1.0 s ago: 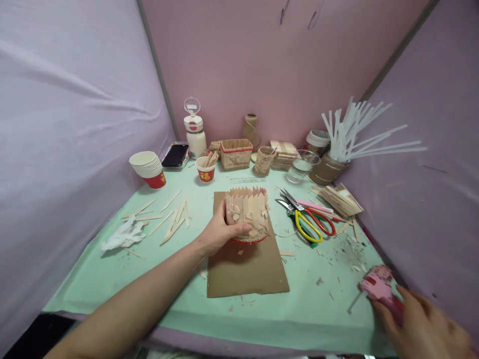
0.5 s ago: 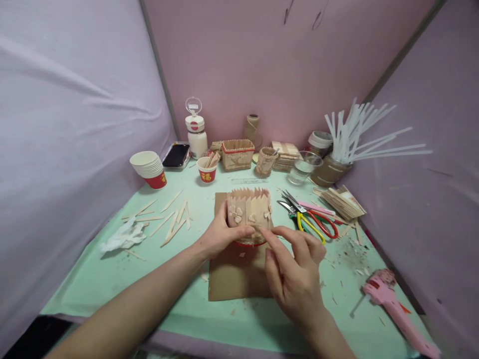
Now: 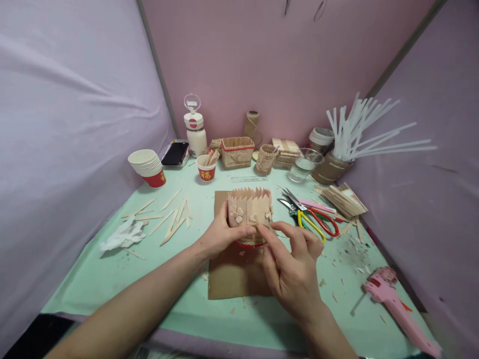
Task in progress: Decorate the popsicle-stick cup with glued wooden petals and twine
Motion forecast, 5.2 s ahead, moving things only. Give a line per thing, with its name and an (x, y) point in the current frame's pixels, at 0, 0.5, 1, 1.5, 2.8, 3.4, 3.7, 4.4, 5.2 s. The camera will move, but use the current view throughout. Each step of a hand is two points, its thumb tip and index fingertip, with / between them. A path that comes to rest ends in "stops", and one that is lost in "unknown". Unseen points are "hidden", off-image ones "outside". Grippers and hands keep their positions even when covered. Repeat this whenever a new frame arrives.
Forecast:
left hand: (255, 229)/(244, 202) (253, 225)/(247, 200) (247, 220)/(249, 199) (248, 220)/(251, 199) (238, 208)/(248, 204) (249, 223)/(243, 196) (249, 225)/(247, 199) (241, 213)/(253, 209) (245, 214)/(252, 207)
right hand: (268, 244)/(260, 226) (279, 244)/(271, 225) (265, 239)/(259, 222) (267, 239)/(260, 222) (265, 241)/(267, 239) (279, 226)/(279, 235) (284, 222)/(283, 225) (277, 225)/(276, 228) (273, 230)/(273, 236)

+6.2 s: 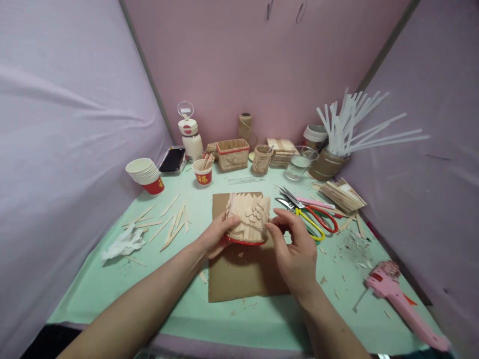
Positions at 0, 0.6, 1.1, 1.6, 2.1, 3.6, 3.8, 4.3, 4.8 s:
left hand: (242, 217)/(248, 207) (241, 215)/(248, 208) (242, 218)/(248, 208) (242, 216)/(250, 209) (242, 216)/(249, 207) (242, 215)/(246, 204) (242, 216)/(245, 204) (230, 205)/(248, 208) (220, 200)/(251, 209)
right hand: (272, 224)/(270, 214) (269, 230)/(269, 235) (270, 227)/(269, 232) (267, 227)/(265, 224) (267, 226)/(266, 222) (269, 230)/(261, 223) (269, 229)/(261, 223) (278, 221)/(277, 210) (254, 248)/(279, 194)

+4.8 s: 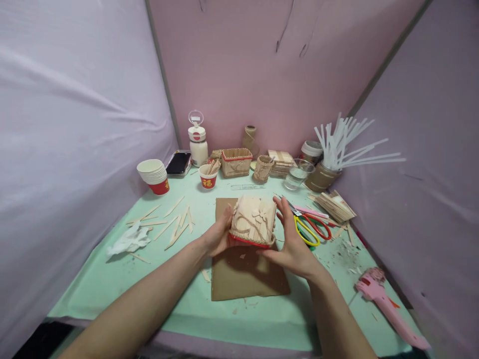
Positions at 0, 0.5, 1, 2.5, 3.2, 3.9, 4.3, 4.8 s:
popsicle-stick cup with red rim: (253, 221) (261, 206) (256, 210) (246, 206) stops
piece of jute twine: (254, 227) (255, 208) (247, 210) (257, 205) (253, 208) (247, 208) (247, 206) (251, 207)
left hand: (230, 202)/(255, 212) (246, 217)/(249, 207) (248, 222)/(253, 207) (252, 225)/(230, 198) (250, 222)/(232, 199) (248, 220)/(223, 197) (248, 220)/(221, 196) (252, 223)/(227, 197)
right hand: (258, 249)/(283, 199) (257, 228)/(294, 195) (252, 231)/(287, 202) (278, 195)/(280, 199) (271, 204)/(266, 200) (255, 217)/(255, 221) (263, 211)/(263, 215) (264, 195)/(265, 199)

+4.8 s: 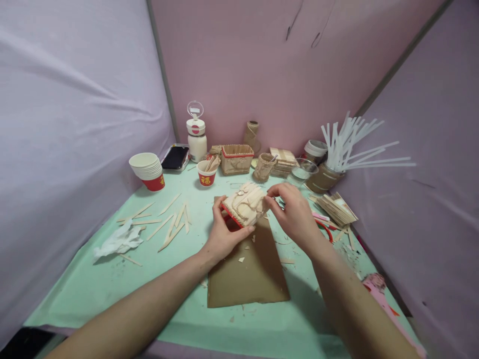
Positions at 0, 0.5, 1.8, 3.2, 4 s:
popsicle-stick cup with red rim: (245, 205) (247, 212) (244, 220) (240, 213) (241, 213)
left hand: (253, 227)/(227, 197) (246, 214)/(235, 205) (251, 222)/(239, 203) (250, 219)/(229, 195) (248, 216)/(230, 195)
right hand: (267, 196)/(269, 201) (264, 200)/(266, 202) (258, 210)/(258, 214) (258, 211)/(259, 206) (258, 213)/(258, 215)

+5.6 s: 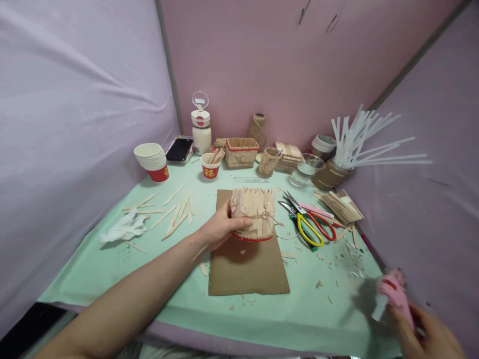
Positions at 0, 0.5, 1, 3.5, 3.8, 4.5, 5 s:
popsicle-stick cup with red rim: (252, 213) (251, 213) (253, 212) (251, 215) (252, 216) (257, 223) (256, 226)
pink hot glue gun: (399, 302) (362, 290) (305, 276) (376, 281) (366, 295) (365, 301) (365, 301)
left hand: (255, 223)/(250, 199) (257, 226)/(245, 195) (260, 229)/(247, 195) (258, 224)/(246, 198) (257, 223)/(248, 201) (259, 226)/(252, 205) (262, 231)/(254, 206)
right hand: (388, 304)/(391, 309) (318, 281)/(310, 243) (291, 296)/(281, 277) (364, 285)/(365, 279) (364, 295)/(369, 292) (280, 228)/(277, 228) (273, 217)/(269, 219)

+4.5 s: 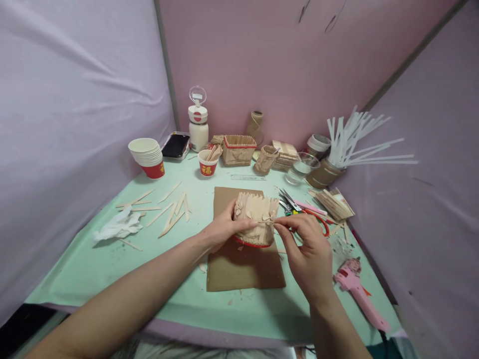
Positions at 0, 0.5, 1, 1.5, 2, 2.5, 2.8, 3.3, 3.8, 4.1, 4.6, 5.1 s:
right hand: (279, 224)/(276, 224) (273, 213)/(269, 216) (267, 212)/(266, 207) (268, 215)/(266, 216) (265, 217)/(265, 219) (262, 215)/(265, 221) (265, 215)/(265, 211) (266, 222)/(264, 203) (293, 210)/(292, 203) (281, 215)/(280, 218) (273, 214)/(272, 220) (271, 215)/(269, 218)

